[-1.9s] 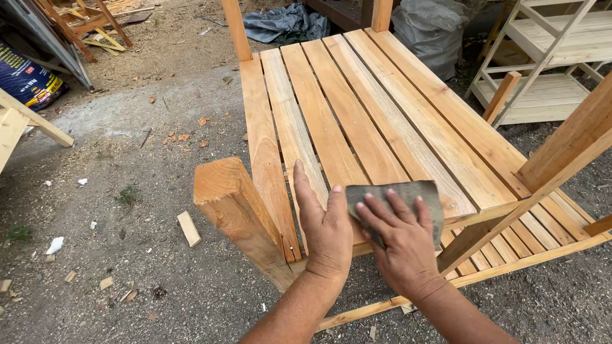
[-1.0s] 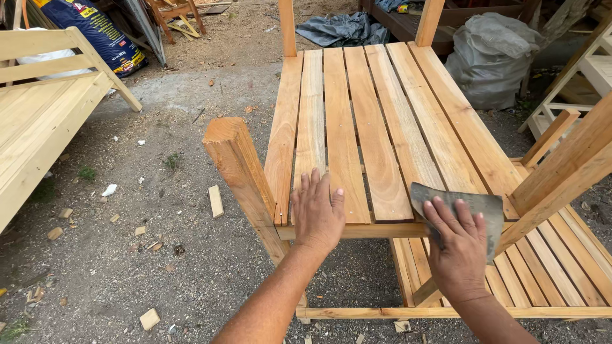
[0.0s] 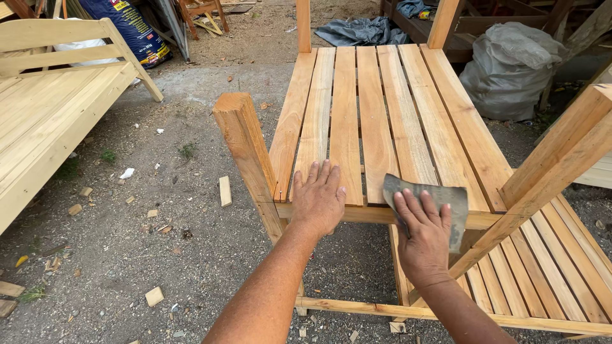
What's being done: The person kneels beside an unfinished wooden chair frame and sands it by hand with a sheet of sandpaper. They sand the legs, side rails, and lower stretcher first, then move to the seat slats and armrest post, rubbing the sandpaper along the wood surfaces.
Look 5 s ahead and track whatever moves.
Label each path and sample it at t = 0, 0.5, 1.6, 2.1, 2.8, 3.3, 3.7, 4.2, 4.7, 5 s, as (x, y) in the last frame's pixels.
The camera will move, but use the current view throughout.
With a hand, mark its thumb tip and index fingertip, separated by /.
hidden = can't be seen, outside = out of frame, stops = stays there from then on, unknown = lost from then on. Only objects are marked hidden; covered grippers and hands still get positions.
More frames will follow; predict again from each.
dark gray sandpaper sheet: (428, 204) (426, 200) (450, 198) (436, 198) (384, 203) (380, 203) (364, 198) (320, 142) (315, 176) (322, 143)
left hand: (341, 188)/(334, 166) (341, 187)/(335, 166) (345, 188)/(338, 167) (343, 196)/(339, 172) (335, 197)/(327, 171) (337, 212)/(329, 176) (317, 205)/(314, 161) (294, 197)/(286, 148) (281, 183)/(270, 131) (281, 181)/(272, 126)
right hand: (398, 222)/(395, 197) (406, 218)/(406, 193) (423, 215)/(418, 193) (401, 215)/(396, 190) (373, 229)/(367, 197) (353, 222)/(348, 193) (323, 210)/(327, 184) (308, 151)/(298, 159) (305, 152)/(297, 147) (308, 151)/(298, 150)

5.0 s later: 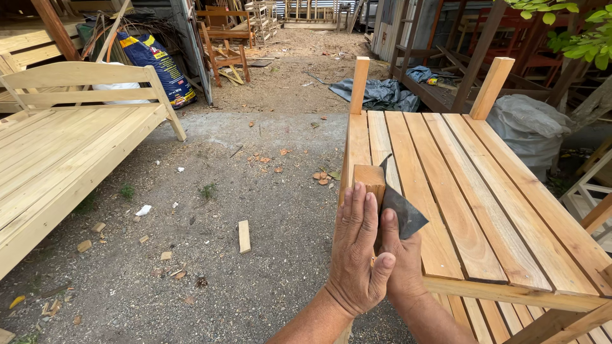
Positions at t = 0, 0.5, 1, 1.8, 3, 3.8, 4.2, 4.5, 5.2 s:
dark gray sandpaper sheet: (400, 209) (400, 221) (398, 236) (392, 206) (362, 170) (369, 161) (368, 154) (380, 152) (388, 161)
left hand: (390, 252)/(368, 194) (392, 252)/(372, 192) (388, 238)/(372, 186) (392, 232)/(374, 184) (385, 226)/(363, 182) (387, 227)/(364, 182) (391, 226)/(366, 180) (391, 225)/(363, 180) (370, 206)/(347, 166)
right hand: (388, 217)/(371, 213) (393, 206)/(376, 197) (390, 214)/(376, 204) (390, 194)/(372, 193) (378, 172)/(354, 179) (389, 161)/(361, 170) (388, 145)/(364, 152) (382, 143)/(371, 150) (387, 157)/(374, 160)

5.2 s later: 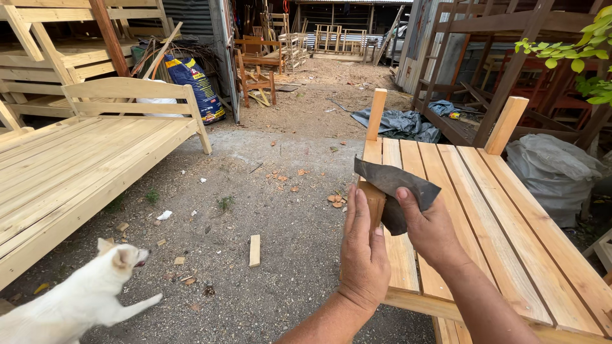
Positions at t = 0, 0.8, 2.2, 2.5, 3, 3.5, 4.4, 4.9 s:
dark gray sandpaper sheet: (397, 186) (403, 258) (439, 240) (427, 284) (430, 256) (425, 233) (413, 262) (408, 272)
left hand: (376, 227)/(357, 188) (365, 229)/(367, 197) (419, 205)/(416, 192) (419, 207)/(415, 186) (405, 205)/(400, 178) (394, 203)/(386, 173) (391, 202)/(380, 173) (390, 200)/(375, 172)
right hand: (395, 182)/(384, 185) (396, 247)/(402, 242) (435, 233)/(417, 234) (425, 260)/(414, 259) (423, 257)/(408, 256) (417, 242)/(404, 241) (410, 246)/(399, 247) (406, 249)/(396, 249)

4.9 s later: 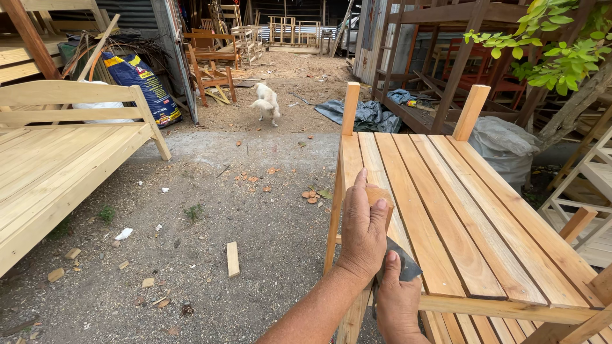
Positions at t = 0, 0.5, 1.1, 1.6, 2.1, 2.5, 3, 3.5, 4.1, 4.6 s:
dark gray sandpaper sheet: (400, 264) (400, 240) (394, 207) (392, 227) (387, 244) (388, 245) (394, 260) (401, 257) (397, 278) (404, 265)
left hand: (381, 198)/(363, 171) (380, 198)/(364, 171) (375, 197)/(360, 169) (370, 197)/(354, 171) (370, 197)/(342, 167) (371, 200)/(345, 170) (376, 202)/(350, 172) stops
right hand: (396, 243)/(385, 243) (394, 221)/(381, 222) (395, 214)/(381, 215) (392, 206)/(378, 205) (380, 207)/(366, 213) (383, 212)/(370, 217) (392, 248)/(390, 246) (403, 256)/(395, 259) (398, 258)/(399, 260) (383, 263)/(390, 255)

